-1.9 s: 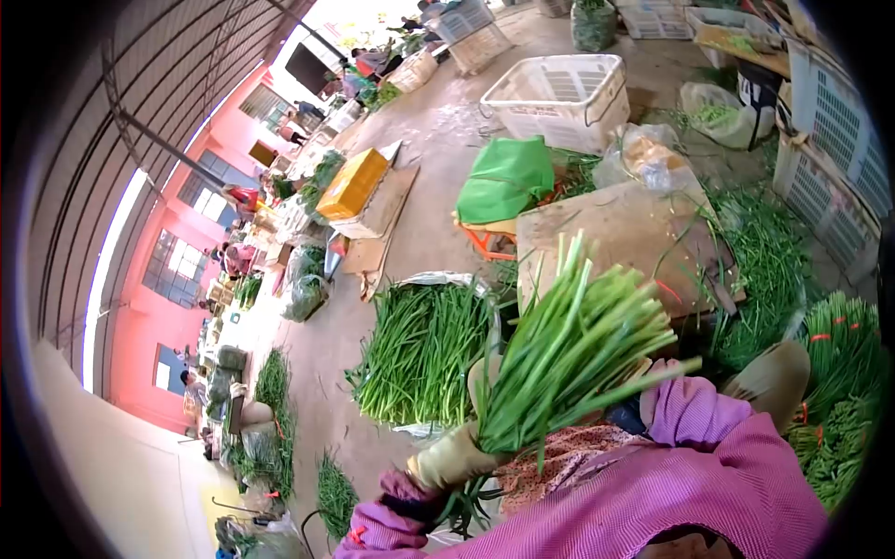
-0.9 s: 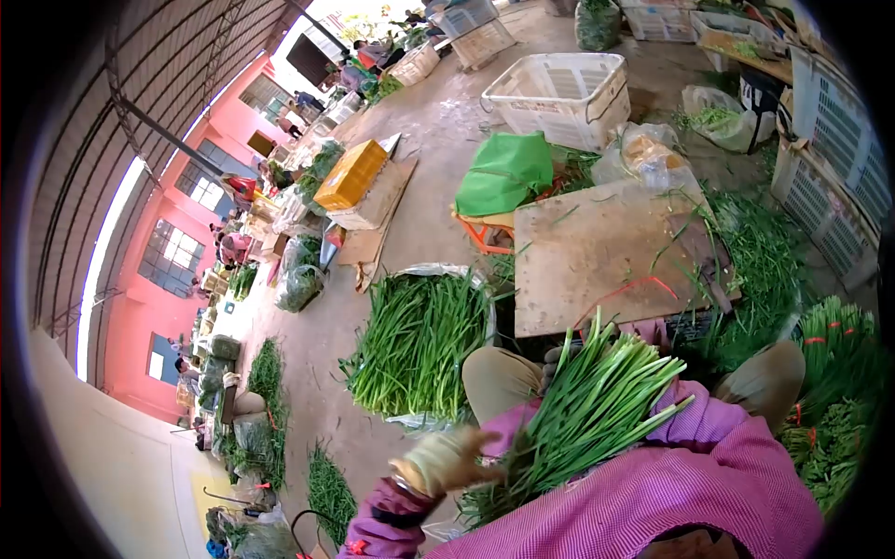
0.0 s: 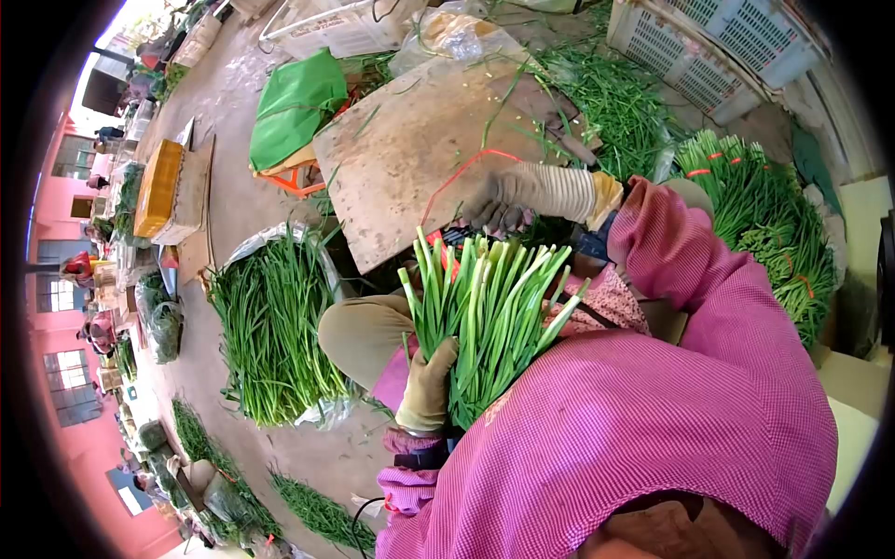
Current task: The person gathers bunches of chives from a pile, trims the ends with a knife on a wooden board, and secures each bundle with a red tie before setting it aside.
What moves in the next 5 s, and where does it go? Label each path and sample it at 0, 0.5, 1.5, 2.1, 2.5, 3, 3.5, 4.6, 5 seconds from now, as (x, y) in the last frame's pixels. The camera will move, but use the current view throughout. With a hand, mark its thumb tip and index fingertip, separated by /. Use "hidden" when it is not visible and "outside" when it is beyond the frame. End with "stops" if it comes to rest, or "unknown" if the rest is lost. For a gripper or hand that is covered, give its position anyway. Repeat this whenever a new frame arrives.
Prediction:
left hand: (449, 337)/(463, 324) (430, 336)/(454, 323) (459, 342)/(459, 313) (452, 334)/(466, 325) (440, 334)/(463, 328) (435, 333)/(455, 320) stops
right hand: (491, 178)/(472, 212) (560, 64)/(563, 58) (493, 133)/(481, 135) (493, 241)/(490, 242) (575, 81)/(583, 80) (508, 256)/(507, 250) (575, 112)/(582, 95) (504, 243)/(505, 247) (552, 168)/(544, 168)

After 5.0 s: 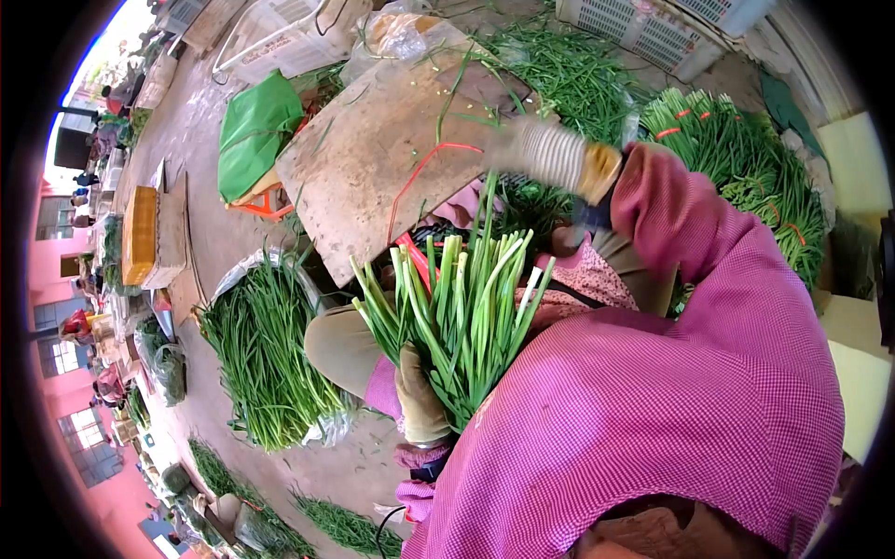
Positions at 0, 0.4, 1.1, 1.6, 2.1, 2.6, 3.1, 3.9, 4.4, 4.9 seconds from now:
bunch of green chives: (454, 328) (458, 327) (476, 323) (449, 338) (450, 345) (445, 337) (447, 342) (447, 336) stops
left hand: (405, 343)/(424, 322) (410, 340)/(430, 322) (452, 358)/(423, 306) (416, 347)/(438, 337) stops
right hand: (501, 153)/(493, 153) (478, 143)/(476, 137) (530, 230)/(500, 215) (492, 243)/(469, 231) (440, 284)/(453, 257) (477, 112)/(476, 91) (441, 260)/(433, 240) (513, 100)/(515, 97) (448, 211)/(457, 217) (481, 127)/(474, 115)

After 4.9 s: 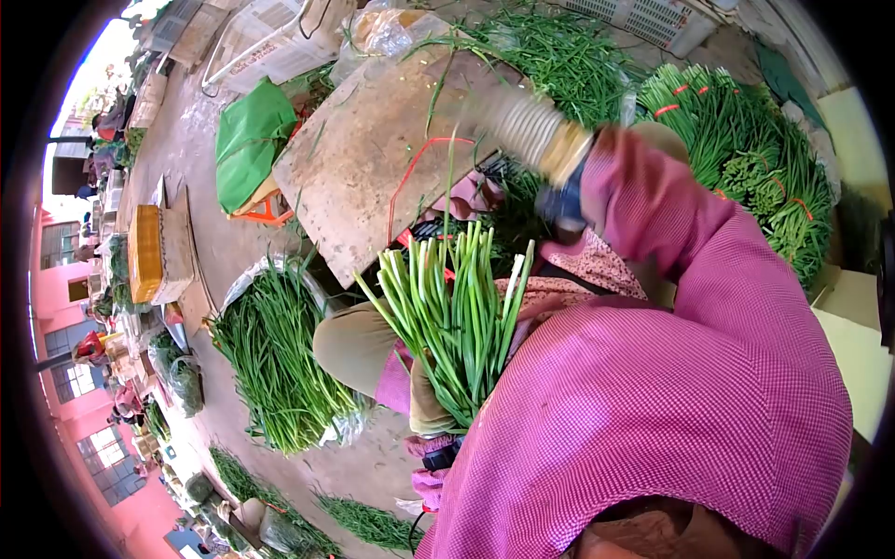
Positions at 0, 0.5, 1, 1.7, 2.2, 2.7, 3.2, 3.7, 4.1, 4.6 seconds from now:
bunch of green chives: (453, 328) (454, 328) (454, 333) (419, 349) (397, 345) (406, 331) (378, 374) (365, 382) (248, 396) (304, 322)
left hand: (423, 343)/(447, 328) (423, 344)/(444, 330) (422, 346)/(442, 327) (429, 364)/(407, 339) (436, 358)/(344, 342) (459, 335)/(356, 341) (383, 359)/(379, 338) (365, 373)/(369, 353) (200, 388)/(207, 333) (233, 325)/(245, 245)
right hand: (468, 119)/(460, 108) (497, 203)/(481, 194) (526, 100)/(532, 91) (391, 289)/(372, 295) (368, 299)/(357, 310) (371, 287)/(363, 307) (350, 332)/(334, 318) (345, 355)/(321, 297) (366, 422)/(304, 408) (309, 114)/(343, 117)

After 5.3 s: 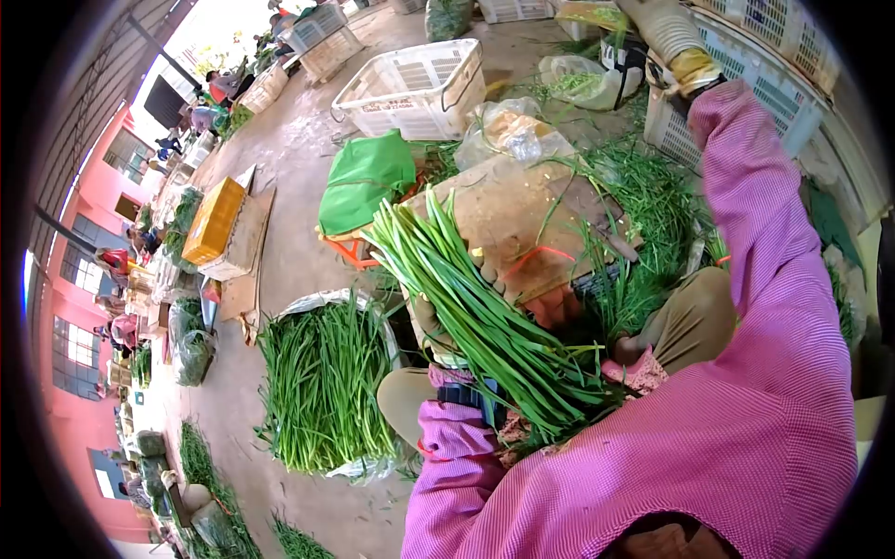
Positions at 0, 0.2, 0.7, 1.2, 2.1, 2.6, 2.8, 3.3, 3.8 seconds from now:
bunch of green chives: (482, 319) (489, 310) (478, 296) (399, 295) (334, 278) (332, 206) (335, 195) (330, 165) (457, 231)
red plastic tie: (529, 256) (529, 256) hidden hidden hidden (507, 263) (513, 282) (508, 204) (507, 228)
left hand: (421, 291)/(460, 242) (430, 274)/(470, 235) (411, 237)/(427, 217) (283, 272)/(299, 241) (260, 242)/(273, 201) (289, 155)/(305, 145) (300, 156)/(323, 139) (310, 133)/(328, 129) (489, 225)/(488, 193)
right hand: outside/(625, 2) (568, 108)/(568, 84) (457, 276)/(438, 223) (616, 269)/(618, 262) (556, 214)/(559, 215) (541, 272)/(542, 266) (552, 292)/(557, 294) (520, 243)/(524, 249) (513, 244)/(517, 250)

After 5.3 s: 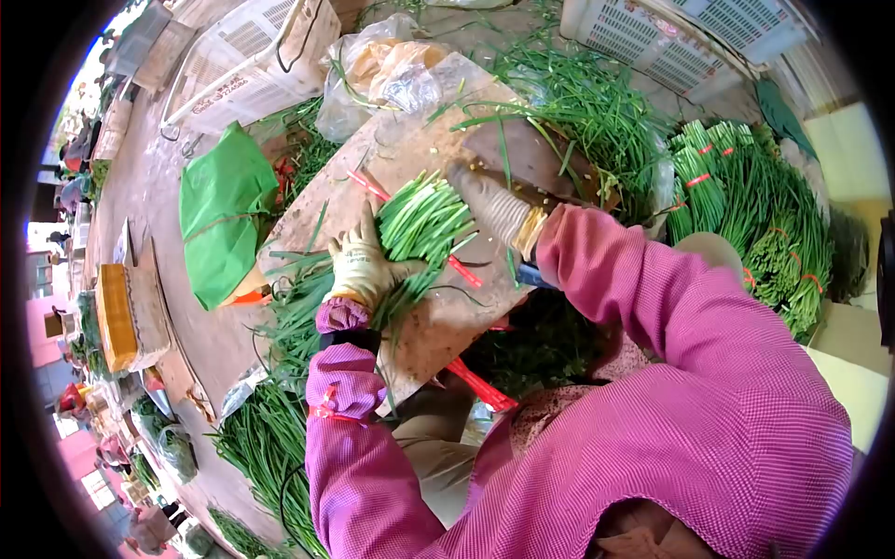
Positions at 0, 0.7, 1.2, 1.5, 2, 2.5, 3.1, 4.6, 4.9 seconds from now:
left hand: (420, 263)/(362, 199) (402, 236)/(372, 206) (415, 248)/(364, 203) (418, 254)/(369, 201) (416, 251)/(373, 203) (417, 253)/(374, 204) (436, 276)/(370, 205) (423, 263)/(377, 211) (423, 261)/(377, 206)
right hand: (458, 170)/(465, 169) (494, 175)/(486, 161) (565, 176)/(558, 172) (432, 237)/(451, 254) (432, 239)/(447, 242) (485, 174)/(490, 181) (474, 233)/(478, 230) (455, 153)/(461, 156) (430, 190)/(437, 182)

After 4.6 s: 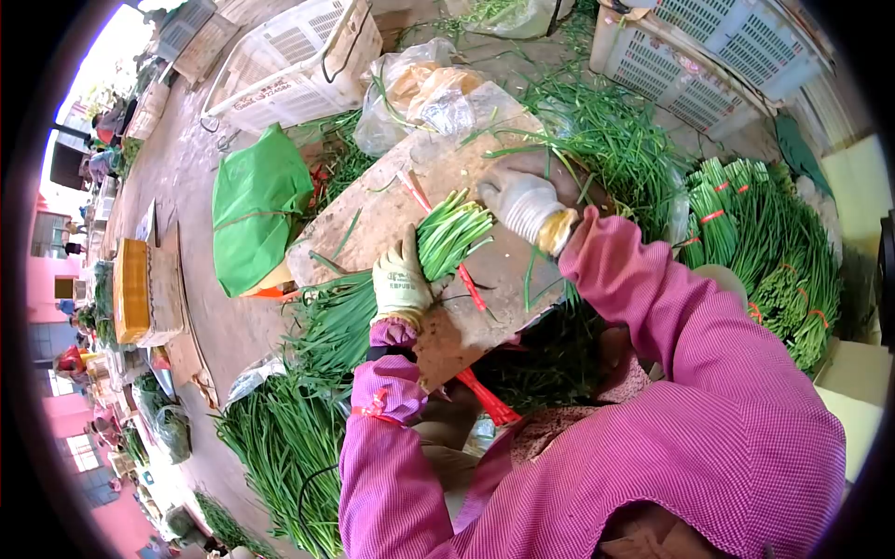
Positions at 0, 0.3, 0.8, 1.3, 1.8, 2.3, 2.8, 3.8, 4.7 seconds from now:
bunch of green chives: (392, 279) (390, 280) (389, 279) (390, 278) (378, 293) (370, 297) stops
left hand: (446, 276)/(408, 222) (446, 273)/(408, 218) (445, 274)/(404, 215) (443, 273)/(403, 211) (434, 271)/(401, 218) (432, 295)/(381, 232) (330, 558)/(301, 557) (307, 554)/outside (333, 548)/(315, 547)
right hand: (484, 176)/(490, 179) (459, 208)/(465, 201) (465, 210)/(463, 198) (456, 214)/(456, 197) (447, 212)/(444, 172) (450, 265)/(417, 215) (510, 302)/(505, 271) (334, 524)/(347, 519) (327, 528)/(340, 515)

